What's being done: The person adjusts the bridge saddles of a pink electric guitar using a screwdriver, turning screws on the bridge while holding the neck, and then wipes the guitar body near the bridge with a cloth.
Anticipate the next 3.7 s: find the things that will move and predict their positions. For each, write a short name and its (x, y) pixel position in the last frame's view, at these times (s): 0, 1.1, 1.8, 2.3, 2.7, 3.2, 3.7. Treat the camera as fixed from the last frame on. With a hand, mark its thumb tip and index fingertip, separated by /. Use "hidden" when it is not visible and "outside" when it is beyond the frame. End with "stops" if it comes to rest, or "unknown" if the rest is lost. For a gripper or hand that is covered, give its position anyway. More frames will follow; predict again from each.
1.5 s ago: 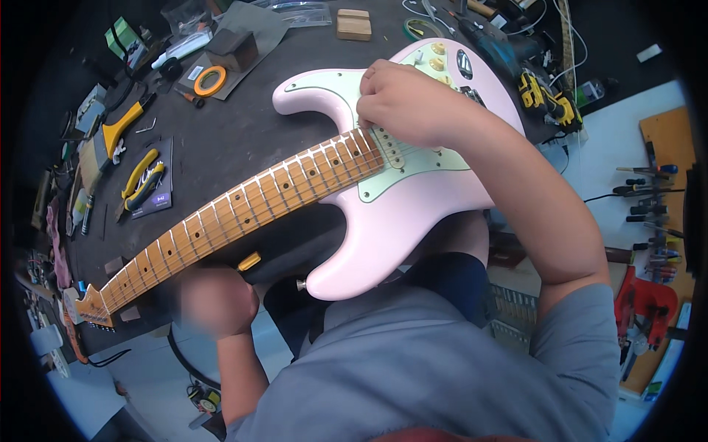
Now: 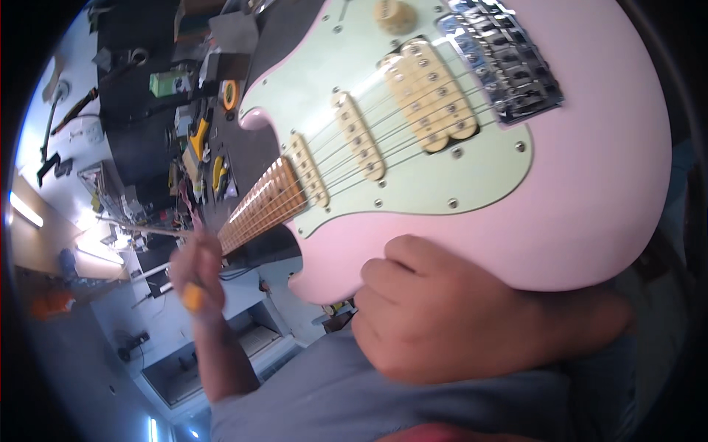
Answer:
yellow-handled screwdriver: (194, 294) (254, 168) (258, 170) (212, 129) (219, 157) stops
left hand: (211, 244)/(218, 253) (272, 155)/(285, 150) (276, 152)/(283, 147) (231, 143)/(228, 141) (167, 201)/(173, 199) (188, 272)/(184, 269) (174, 305)/(183, 285)
right hand: (410, 331)/(417, 323) (386, 326)/(403, 317) (380, 325)/(398, 314) (372, 307)/(396, 303) (430, 303)/(453, 303) unknown

